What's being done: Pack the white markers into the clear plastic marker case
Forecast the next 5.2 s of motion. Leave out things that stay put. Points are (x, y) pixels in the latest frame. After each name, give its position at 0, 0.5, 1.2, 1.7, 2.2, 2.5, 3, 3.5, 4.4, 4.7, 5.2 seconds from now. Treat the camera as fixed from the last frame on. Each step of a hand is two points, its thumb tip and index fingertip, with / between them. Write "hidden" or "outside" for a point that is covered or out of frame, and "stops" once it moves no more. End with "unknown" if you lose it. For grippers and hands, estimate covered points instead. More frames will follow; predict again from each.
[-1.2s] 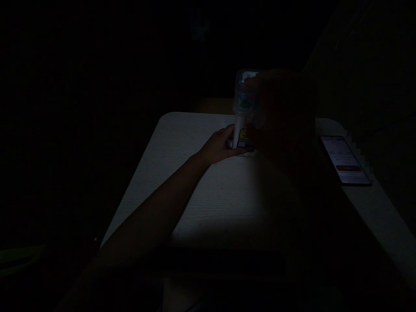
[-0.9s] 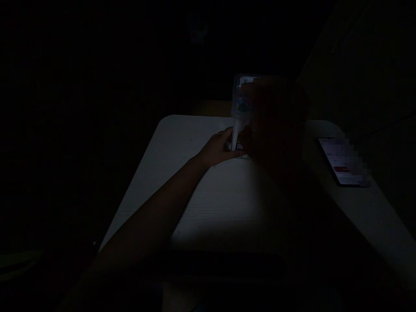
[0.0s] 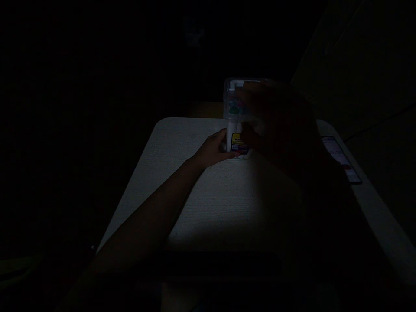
right hand: (247, 122)/(230, 93) (251, 111)/(228, 96) (250, 108)/(228, 96) (283, 90)/(264, 63) (273, 128)/(269, 122) (274, 154)/(273, 144) (275, 157)/(272, 147) (273, 158)/(270, 147) (260, 166)/(258, 146) stops

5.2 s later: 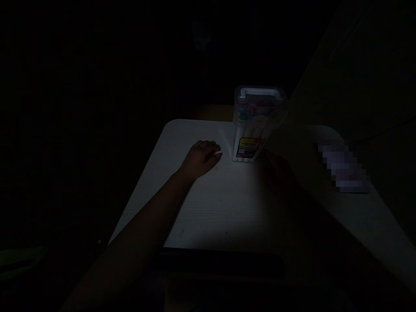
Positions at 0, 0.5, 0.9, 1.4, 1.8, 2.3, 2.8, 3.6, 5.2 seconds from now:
clear plastic marker case: (255, 125) (255, 125) (255, 125) (255, 125) (255, 125) (255, 125) (255, 125) (255, 125) (247, 136)
left hand: (220, 156)/(222, 152) (220, 156)/(222, 151) (221, 157)/(221, 151) (220, 156)/(221, 151) (220, 157)/(221, 151) (220, 157)/(221, 151) (221, 157)/(221, 152) (221, 157)/(221, 152) (228, 169)/(223, 143)
right hand: (264, 169)/(262, 150) (265, 171)/(262, 151) (264, 171)/(261, 151) (263, 172)/(261, 151) (263, 172)/(261, 151) (263, 172)/(261, 152) (263, 172)/(261, 152) (259, 175)/(257, 155) (241, 170)/(244, 157)

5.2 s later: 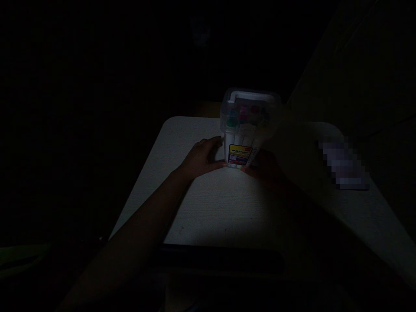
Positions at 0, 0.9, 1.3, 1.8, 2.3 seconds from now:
clear plastic marker case: (246, 132) (255, 146) stops
left hand: (227, 166)/(222, 140) (241, 183)/(240, 160) stops
right hand: (240, 168)/(243, 154) (266, 162)/(272, 133) (266, 157)/(259, 142) (268, 154)/(260, 141) (269, 154)/(262, 144)

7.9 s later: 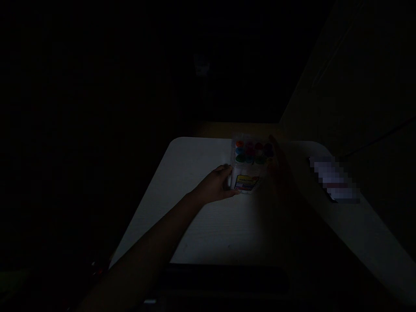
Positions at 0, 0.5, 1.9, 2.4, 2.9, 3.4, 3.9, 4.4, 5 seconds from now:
white marker: hidden hidden hidden hidden (258, 151) (262, 139) (283, 129) (287, 155) (289, 167)
right hand: (260, 164)/(270, 135) (265, 163)/(264, 138) (261, 159)/(258, 151) (261, 158)/(258, 155) (264, 143)/(257, 146) (268, 127)/(257, 135) (298, 116)/(282, 114) unknown

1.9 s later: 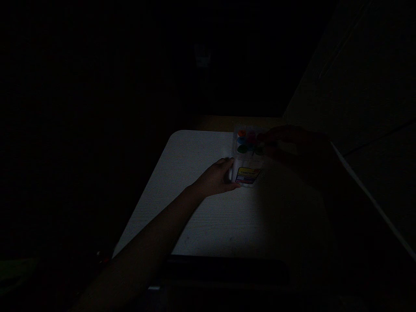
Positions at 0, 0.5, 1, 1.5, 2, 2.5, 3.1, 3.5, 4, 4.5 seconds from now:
white marker: hidden hidden (262, 143) (266, 129) (290, 116) (291, 148) (292, 162) stops
right hand: (265, 151)/(261, 142) (265, 149)/(261, 147) (269, 134)/(260, 137) (274, 115)/(261, 125) (308, 102)/(290, 100) unknown

